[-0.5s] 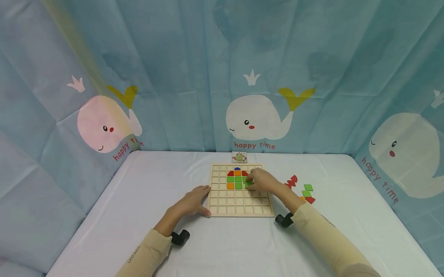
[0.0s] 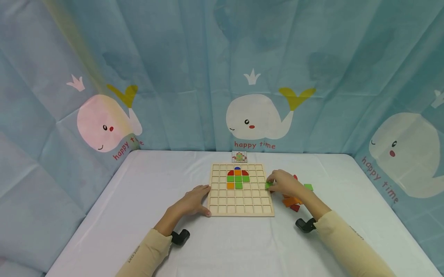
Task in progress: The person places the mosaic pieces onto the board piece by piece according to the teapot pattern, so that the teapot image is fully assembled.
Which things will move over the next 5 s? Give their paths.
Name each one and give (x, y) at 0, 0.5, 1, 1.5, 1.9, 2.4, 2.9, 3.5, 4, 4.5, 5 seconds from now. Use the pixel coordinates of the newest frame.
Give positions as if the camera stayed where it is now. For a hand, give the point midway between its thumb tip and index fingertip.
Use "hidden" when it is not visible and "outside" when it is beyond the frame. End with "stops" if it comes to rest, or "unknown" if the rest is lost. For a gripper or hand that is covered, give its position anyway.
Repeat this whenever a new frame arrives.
green square tile: (268, 185) (290, 188) (294, 189) (297, 190) hidden hidden hidden hidden (297, 190) stops
orange square tile: (287, 194) (287, 194) (287, 194) (287, 194) (287, 194) (285, 194) (284, 192) (277, 186) (255, 183) (246, 184) (246, 186)
right hand: (264, 188) (285, 191) (289, 193) (293, 193) (287, 192) (281, 195) (279, 196) (272, 189) (250, 186) (241, 187) (241, 188)

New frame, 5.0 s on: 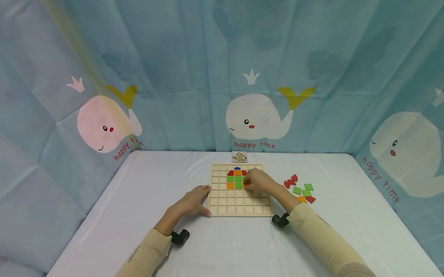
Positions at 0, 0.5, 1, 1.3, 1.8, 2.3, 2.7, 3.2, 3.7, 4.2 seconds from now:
green square tile: (309, 187) (309, 187) (308, 187) (308, 187) (308, 186) (309, 186) (310, 185) (301, 184) (288, 182) (274, 178)
right hand: (241, 188) (256, 182) (285, 182) (299, 185) (306, 189) (307, 190) (307, 188) (297, 187) (284, 184) (269, 181)

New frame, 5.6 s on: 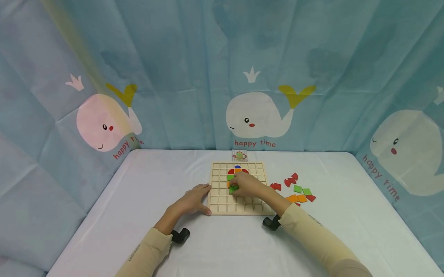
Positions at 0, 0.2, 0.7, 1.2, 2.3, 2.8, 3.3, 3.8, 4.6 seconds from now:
orange square tile: (289, 199) (289, 199) (289, 199) hidden (287, 201) (287, 201) (288, 201) (287, 201) (265, 189)
right hand: (227, 193) (225, 194) (226, 194) (241, 189) (284, 205) (283, 206) (284, 206) (284, 206) (260, 193)

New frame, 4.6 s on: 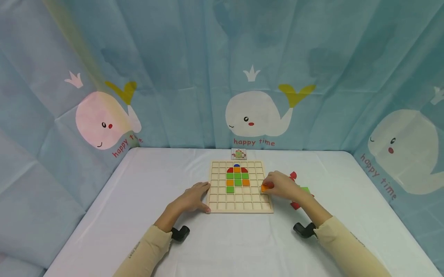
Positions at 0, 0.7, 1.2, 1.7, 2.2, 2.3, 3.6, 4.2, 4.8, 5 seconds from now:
orange square tile: (264, 188) (241, 188) stops
orange square tile: (295, 197) (295, 197) (295, 197) (295, 197) hidden hidden (294, 198) (286, 193) (265, 189) (258, 189)
right hand: (259, 191) (235, 192) (232, 193) (241, 192) (260, 193) (263, 194) (290, 203) (281, 197) (259, 192) (253, 191)

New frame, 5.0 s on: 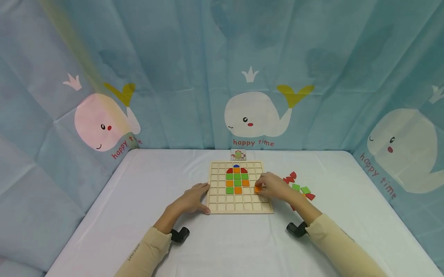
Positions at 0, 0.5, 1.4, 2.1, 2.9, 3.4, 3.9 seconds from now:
orange square tile: (258, 189) (248, 188) stops
right hand: (252, 192) (243, 192) (240, 192) (248, 190) (288, 194) (295, 194) (275, 190)

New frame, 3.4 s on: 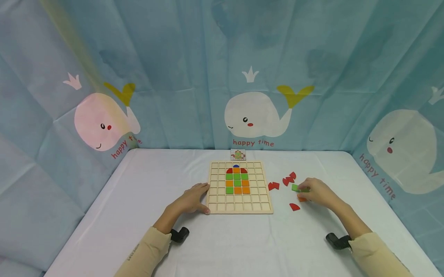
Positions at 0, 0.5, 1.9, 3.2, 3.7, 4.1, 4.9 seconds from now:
orange square tile: (246, 190) (246, 190) (246, 191) (246, 190) (267, 191) (283, 197) (283, 197)
right hand: (295, 194) (275, 191) (241, 194) (241, 191) (264, 191) (280, 195) (292, 191)

